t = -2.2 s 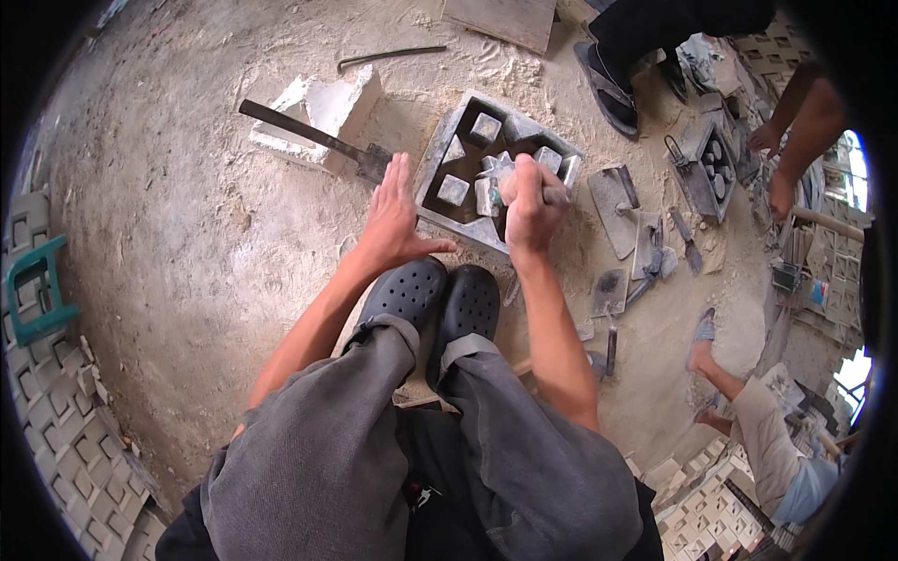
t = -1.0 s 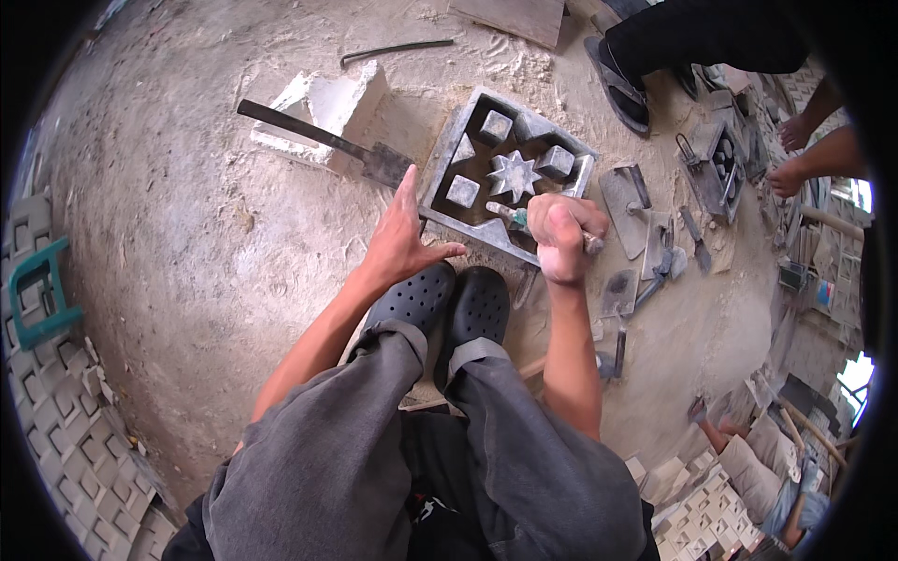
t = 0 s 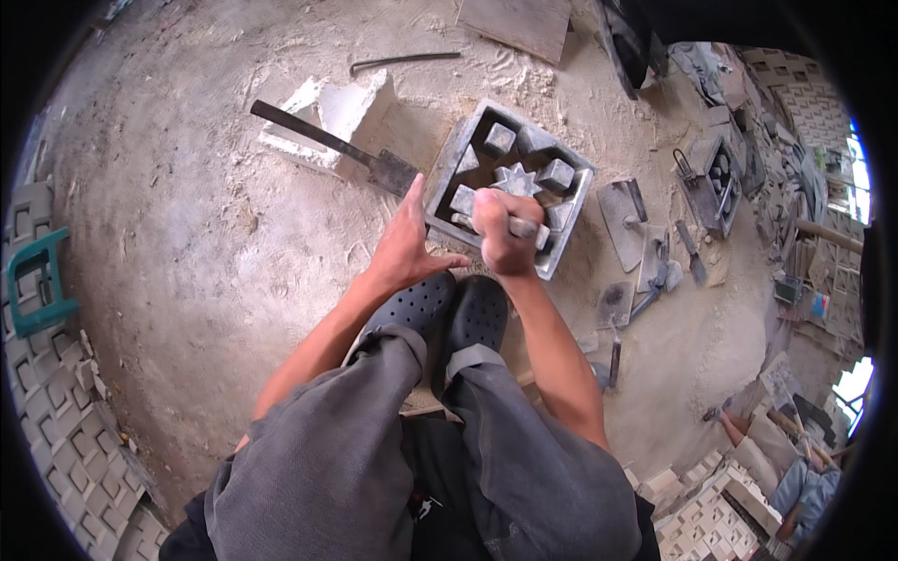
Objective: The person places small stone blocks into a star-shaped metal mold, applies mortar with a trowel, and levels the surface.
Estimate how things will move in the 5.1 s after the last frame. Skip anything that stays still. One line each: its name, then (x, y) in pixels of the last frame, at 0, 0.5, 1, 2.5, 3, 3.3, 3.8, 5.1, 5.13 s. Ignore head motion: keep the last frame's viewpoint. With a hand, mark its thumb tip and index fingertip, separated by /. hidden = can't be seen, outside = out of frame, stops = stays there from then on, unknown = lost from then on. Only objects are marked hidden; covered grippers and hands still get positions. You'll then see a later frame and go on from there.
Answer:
green-handled metal tamper: (498, 224) (498, 236) (493, 253) (442, 188) (475, 173) (499, 153) (492, 169) (514, 144) (522, 139)
left hand: (465, 265)/(416, 177) (459, 257)/(409, 176) (495, 262)/(501, 220) (449, 168)/(435, 199) (515, 163)/(462, 181) (536, 140)/(478, 157) (515, 148)/(473, 172) (506, 38)/(498, 97) (511, 23)/(502, 86)
right hand: (486, 194)/(487, 224) (463, 194)/(471, 225) (506, 258)/(523, 224) (538, 231)/(572, 223) (535, 231)/(571, 223) (532, 229)/(570, 223) (531, 231)/(569, 224) (512, 397)/(513, 393) (510, 399)/(511, 395)

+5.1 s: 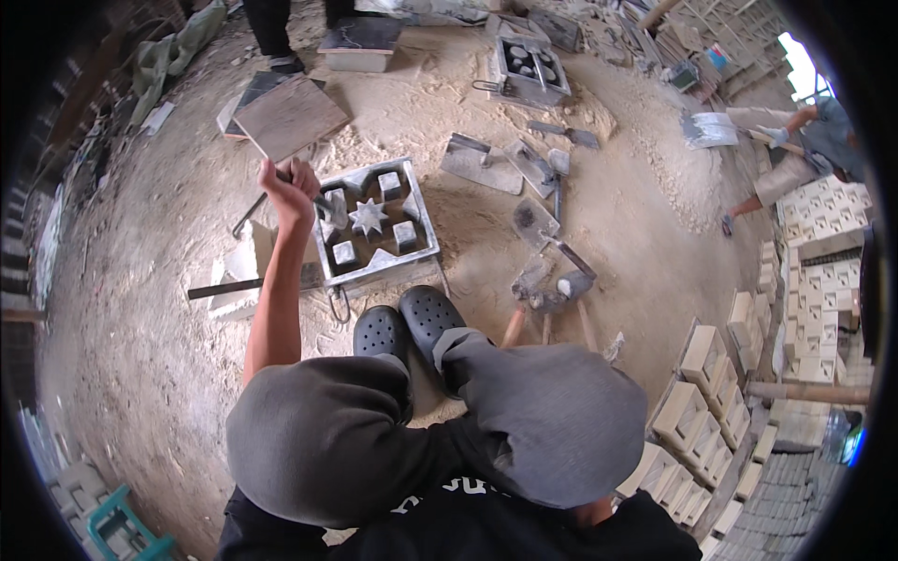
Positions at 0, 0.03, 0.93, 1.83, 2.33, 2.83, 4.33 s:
green-handled metal tamper: (317, 201) (311, 196) (286, 248) (273, 275) stops
wooden-handled trowel: (523, 297) (523, 297) (523, 297) (523, 297) (520, 291) (526, 231) (510, 231)
left hand: (262, 157)/(292, 186) (253, 149)/(284, 180) (254, 163)/(266, 204) (236, 245)/(237, 250) (234, 246)/(221, 242) (307, 216)/(289, 194) (449, 253)/(446, 222)
right hand: (525, 356)/(526, 353) (525, 359)/(527, 357) (554, 384)/(557, 380) (540, 359)/(547, 353) (510, 306)/(522, 302) (515, 255)/(518, 237) (543, 134)/(542, 131)

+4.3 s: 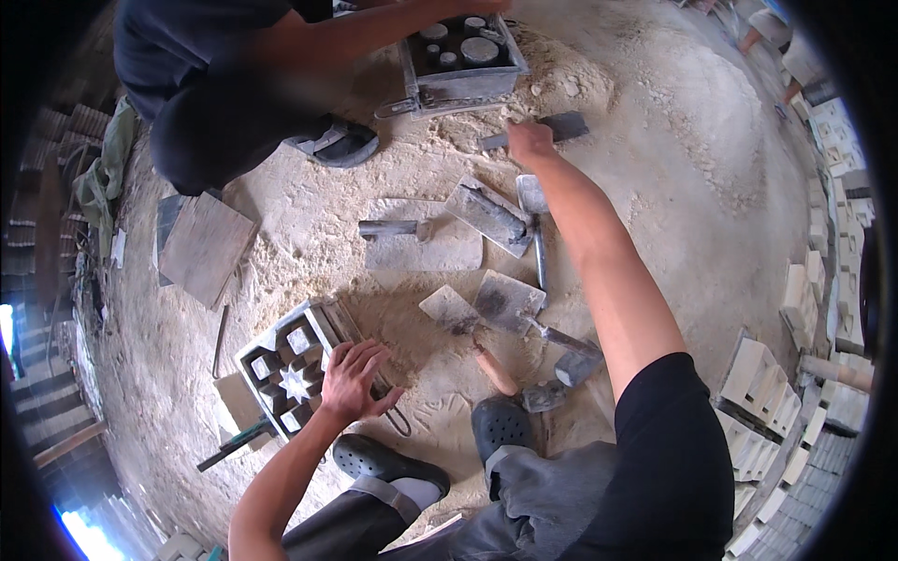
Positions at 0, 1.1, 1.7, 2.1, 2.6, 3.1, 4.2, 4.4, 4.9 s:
black-handled square trowel: (515, 306) (515, 299) (545, 166) (526, 151) (543, 139) (567, 138) (554, 80) (551, 71) (555, 86)
flat metal spatula: (537, 133) (444, 146) stops
left hand: (398, 389)/(385, 353) (387, 385)/(381, 356) (390, 383)/(382, 358) (389, 387)/(381, 362) (388, 390)/(382, 364) (387, 389)/(379, 365) stops
right hand: (511, 135)/(510, 128) (558, 332)/(566, 319) (595, 172)/(594, 162) (565, 150)/(573, 148) (576, 150)/(586, 150) (602, 160)/(609, 160) (558, 92)/(561, 95) (556, 82)/(562, 84) (557, 98)/(565, 101)

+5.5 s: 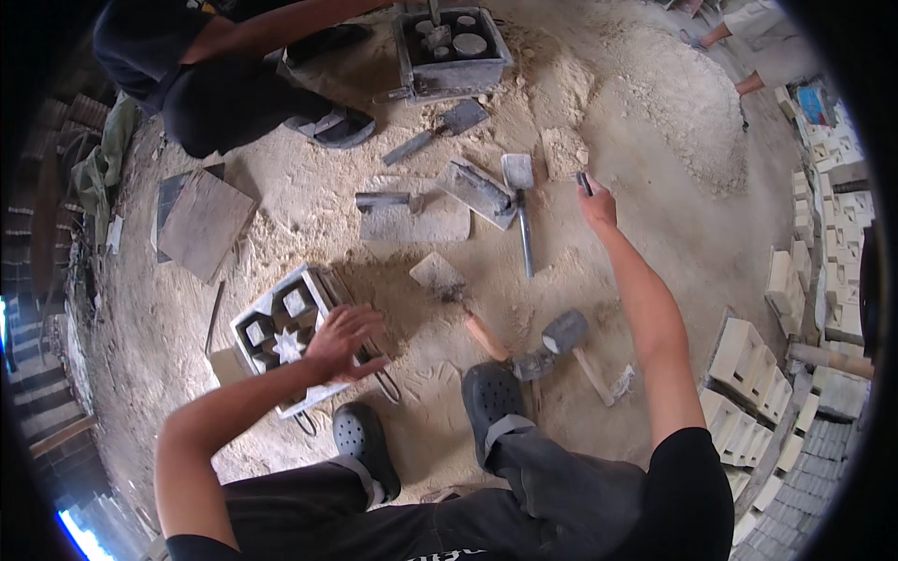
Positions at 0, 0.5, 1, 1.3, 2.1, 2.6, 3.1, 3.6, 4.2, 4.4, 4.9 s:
black-handled square trowel: (567, 156) (571, 205) (421, 258) (312, 322) (293, 353) (288, 345) (294, 349) (302, 346) (303, 347) (304, 346) (290, 331)
left hand: (375, 367)/(371, 329) (271, 376)/(255, 330) (305, 384)/(249, 346) (309, 378)/(247, 342) (307, 380)/(245, 342) (308, 373)/(248, 335) (290, 271)/(286, 264) (258, 287)/(257, 285) (243, 314)/(248, 306) (238, 320)/(245, 312) (237, 335)/(234, 320)
right hand: (568, 185)/(575, 172) (591, 250)/(596, 229) (484, 302)/(486, 271) (377, 341)/(366, 314) (342, 352)/(321, 336) (345, 340)/(318, 331) (351, 348)/(327, 336) (359, 349)/(337, 334) (358, 349)/(337, 332) (360, 348)/(339, 331) (351, 338)/(328, 322)

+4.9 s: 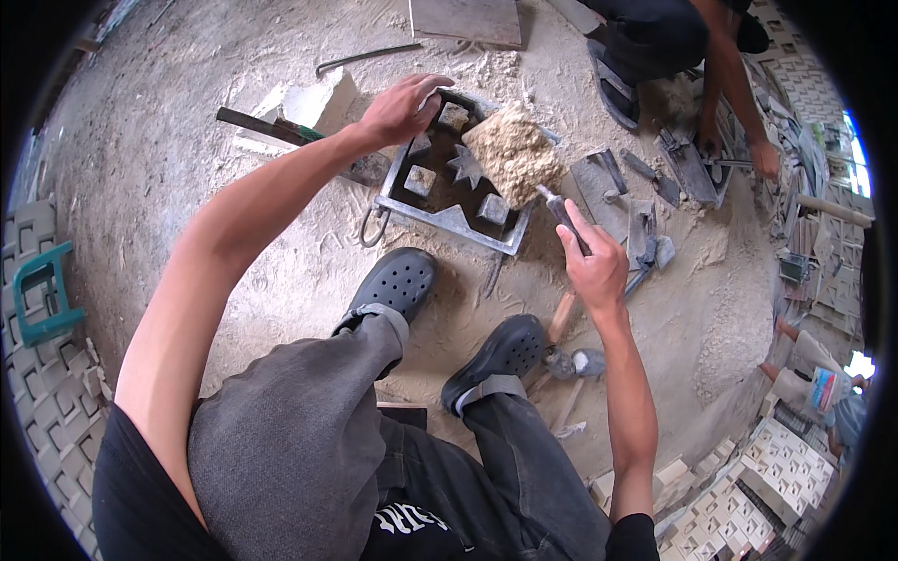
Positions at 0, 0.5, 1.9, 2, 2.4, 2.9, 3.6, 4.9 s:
black-handled square trowel: (518, 163) (495, 163) (492, 179) (496, 174) (493, 176) (491, 178) (505, 165) (513, 157)
left hand: (437, 96)/(448, 85) (448, 115)/(458, 98) (455, 240)/(439, 150) (461, 239)/(443, 145) (465, 222)/(432, 121) (443, 215)/(403, 119) (447, 281)/(466, 216) (497, 281)/(514, 209)
right hand: (562, 231)/(567, 203) (551, 229)/(552, 201) (552, 249)/(546, 222) (554, 250)/(547, 225) (558, 248)/(545, 227) (558, 255)/(542, 237) (564, 256)/(560, 234) (565, 247)/(569, 221)

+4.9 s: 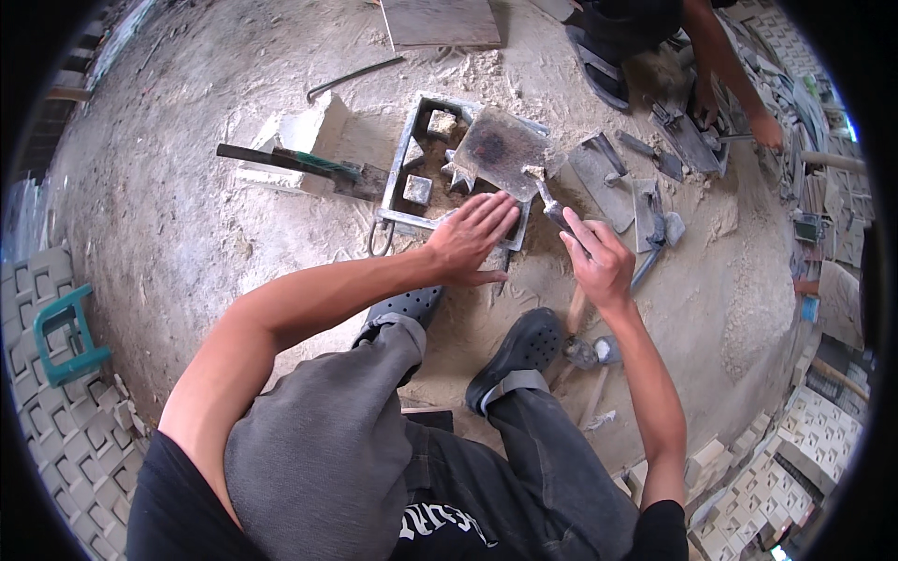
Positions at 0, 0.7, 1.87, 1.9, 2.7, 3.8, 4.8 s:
black-handled square trowel: (508, 154) (679, 256) (722, 221) (722, 223) (682, 272) (496, 168) (475, 181)
left hand: (510, 278)/(517, 206) (460, 234)/(470, 164) (410, 263)/(433, 212) (410, 262)/(434, 212) (441, 247)/(486, 200) (548, 89)/(538, 130) (514, 156)/(521, 154)
right hand: (571, 237)/(570, 210) (675, 306)/(682, 299) (718, 234)/(718, 240) (717, 234)/(717, 241) (674, 302)/(680, 298) (544, 238)/(552, 214) (525, 251)/(526, 219)

